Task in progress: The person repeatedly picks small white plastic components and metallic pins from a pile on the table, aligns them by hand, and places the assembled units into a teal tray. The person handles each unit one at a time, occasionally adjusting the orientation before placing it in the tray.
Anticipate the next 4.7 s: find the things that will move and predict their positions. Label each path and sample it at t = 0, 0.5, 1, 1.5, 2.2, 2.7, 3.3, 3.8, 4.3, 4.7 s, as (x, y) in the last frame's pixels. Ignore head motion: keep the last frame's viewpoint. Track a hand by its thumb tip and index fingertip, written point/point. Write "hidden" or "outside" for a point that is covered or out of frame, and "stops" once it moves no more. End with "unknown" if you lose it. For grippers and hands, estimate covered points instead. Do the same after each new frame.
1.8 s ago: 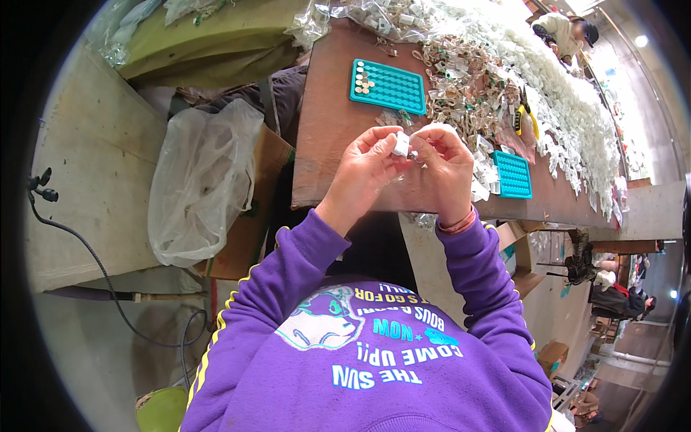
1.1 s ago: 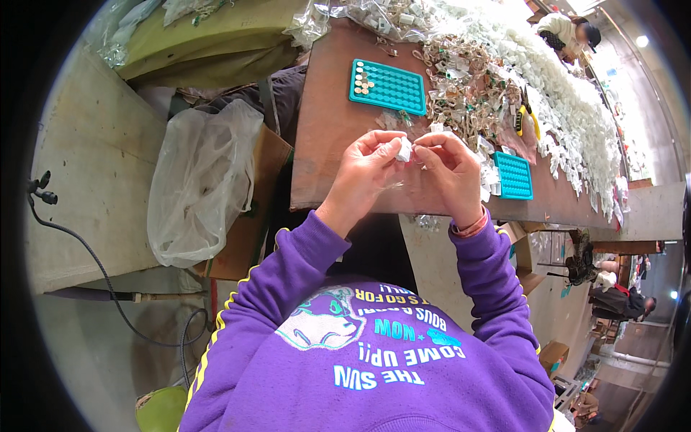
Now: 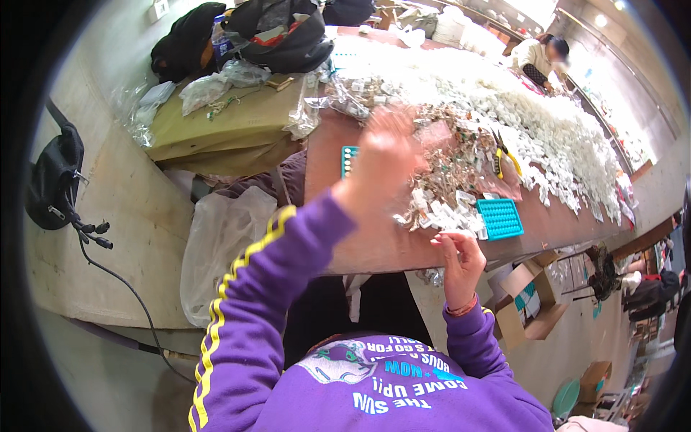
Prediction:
coiled light wire with small circuit board: hidden hidden hidden hidden (395, 202) (370, 241) (368, 244) (370, 248) (377, 252) (376, 254)
left hand: (425, 165)/(443, 135) (394, 143)/(395, 136) (418, 139)/(418, 133) (411, 124)/(410, 114) (376, 188)/(373, 177) (368, 208)/(369, 205) (365, 218)/(367, 213) (368, 222)/(369, 217) (377, 230)/(379, 226) (373, 229)/(375, 223)
right hand: (442, 240)/(442, 237) (432, 249)/(432, 245) (435, 254)/(433, 250) (456, 229)/(458, 226) unknown

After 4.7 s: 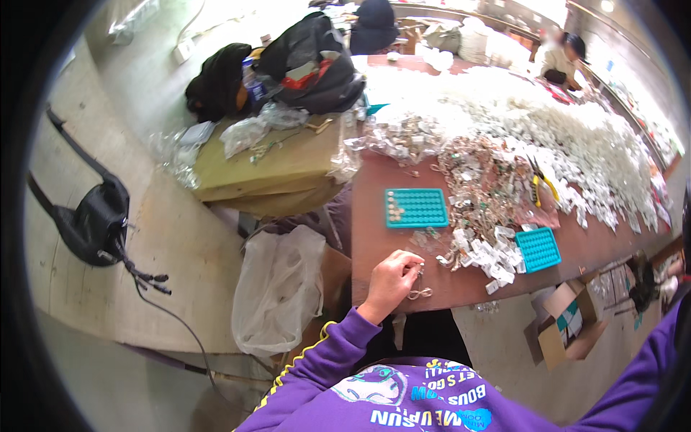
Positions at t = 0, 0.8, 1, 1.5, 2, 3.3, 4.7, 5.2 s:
coiled light wire with small circuit board: (420, 292) (426, 293) (425, 291) (428, 262) (437, 278) (450, 302) (453, 266) (448, 258)
left hand: (417, 268)/(419, 263) (422, 266)/(422, 261) (418, 265)/(421, 256) (417, 259)/(420, 251) (419, 258)/(421, 250) (437, 264)/(440, 261) (431, 260)/(429, 255) (433, 256)/(430, 251)
right hand: (613, 235)/(613, 224) (613, 225)/(614, 213) (632, 209)/(633, 195) (437, 266)/(435, 259) (437, 269)/(433, 266) (451, 272)/(447, 265) (455, 263)/(458, 249) (452, 259)/(452, 253)

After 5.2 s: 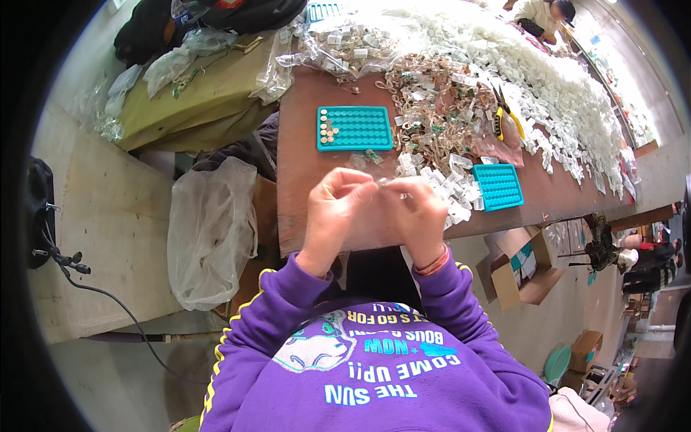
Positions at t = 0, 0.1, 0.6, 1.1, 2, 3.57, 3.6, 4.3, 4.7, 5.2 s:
coiled light wire with small circuit board: (391, 188) (407, 192) (441, 199) (421, 197) (390, 219) (375, 234) (375, 235) (373, 259) hidden hidden
white plastic battery case: hidden hidden hidden (364, 159) hidden (351, 182) (351, 183) (360, 191) (349, 190) (344, 189)
left hand: (373, 186)/(368, 179) (371, 160)/(365, 150) (403, 149)/(397, 140) (357, 161)/(360, 146) (373, 195)/(371, 187) (356, 203)/(348, 195) (357, 203)/(348, 195) (355, 212)/(350, 206) (352, 207)/(343, 200) (333, 196)/(338, 194)
right hand: (396, 190)/(396, 182) (422, 172)/(423, 168) (461, 166)/(455, 161) (434, 161)/(424, 154) (401, 174)/(383, 179) (369, 201)/(367, 204) (368, 202)/(367, 205) (361, 212)/(357, 212) (359, 219)/(361, 214) (350, 220)/(350, 218)

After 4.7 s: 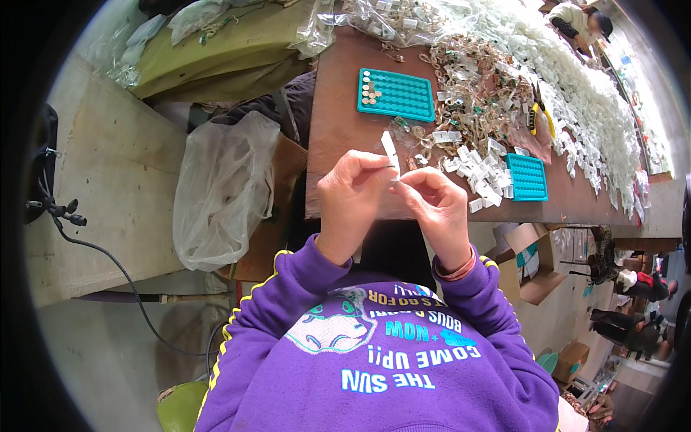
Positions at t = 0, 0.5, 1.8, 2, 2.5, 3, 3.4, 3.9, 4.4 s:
white plastic battery case: (391, 154) (386, 153) (361, 110) (362, 110) (374, 112) (379, 112) (380, 115) (365, 112) (369, 110)
left hand: (393, 172)/(384, 164) (374, 159)/(377, 157) (349, 117)/(355, 112) (350, 115)/(359, 111) (365, 122)/(370, 115) (365, 120)/(374, 116) (367, 119)/(375, 117) (352, 117)/(361, 112) (356, 116)/(364, 113)
right hand: (397, 187)/(399, 182) (388, 186)/(387, 184) (372, 75)/(373, 71) (373, 77)/(373, 72) (384, 118)/(384, 113) (385, 125)/(384, 123) (383, 122)/(381, 112) (376, 78)/(375, 72) (385, 101)/(388, 96)

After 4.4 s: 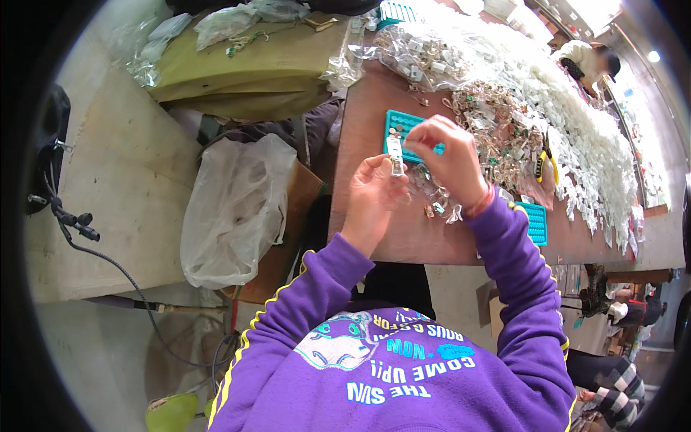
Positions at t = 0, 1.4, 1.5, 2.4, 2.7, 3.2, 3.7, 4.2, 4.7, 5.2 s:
coiled light wire with small circuit board: (405, 199) hidden hidden (436, 241) (417, 211) (400, 207) (395, 213) hidden hidden hidden
white plastic battery case: (395, 156) (422, 193) (422, 194) (435, 212) (404, 183) (382, 180) (382, 186) (393, 190) (407, 193) (414, 201)
left hand: (382, 160)/(389, 156) (406, 181)/(423, 178) (405, 182)/(421, 179) (428, 211)/(436, 207) (393, 184)/(402, 172) (369, 185)/(376, 167) (365, 189)/(370, 169) (379, 189)/(386, 176) (394, 191)/(404, 180) (404, 195)/(416, 186)
right hand: (412, 149)/(416, 145) (427, 209)/(429, 189) (428, 212)/(428, 193) (440, 222)/(440, 206) (482, 201)/(481, 187) (432, 203)/(432, 199) (417, 190)/(417, 186) (422, 186)/(420, 176) (432, 188)/(433, 185) (430, 199)/(431, 196)

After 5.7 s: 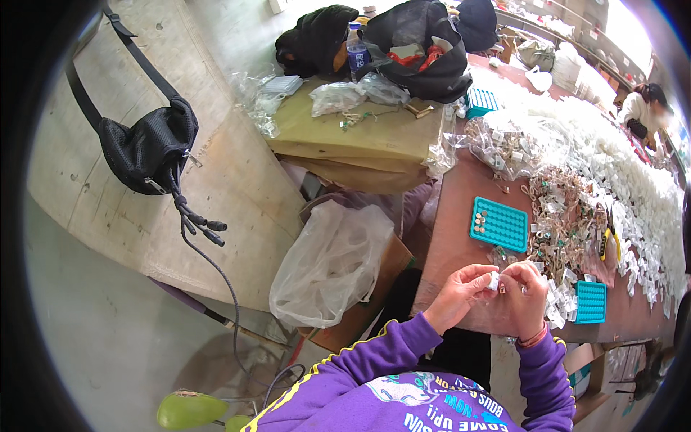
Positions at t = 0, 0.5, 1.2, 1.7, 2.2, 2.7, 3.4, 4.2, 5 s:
coiled light wire with small circuit board: hidden hidden hidden hidden hidden hidden (521, 287) (503, 313) (489, 341)
left hand: (485, 275)/(496, 268) (484, 270)/(495, 266) (485, 271)/(494, 268) (486, 272)/(494, 270) (495, 292)/(498, 285) (506, 190)/(506, 180) (502, 249)/(503, 244) (499, 281)/(504, 272) (508, 296)/(515, 301)
right hand: (505, 278)/(505, 277) (501, 276)/(503, 272) (499, 283)/(503, 278) (502, 284)/(504, 281) (513, 282)/(518, 272) (544, 304)/(544, 302) (540, 290)/(544, 283) (506, 304)/(504, 299) (521, 308)/(523, 296)

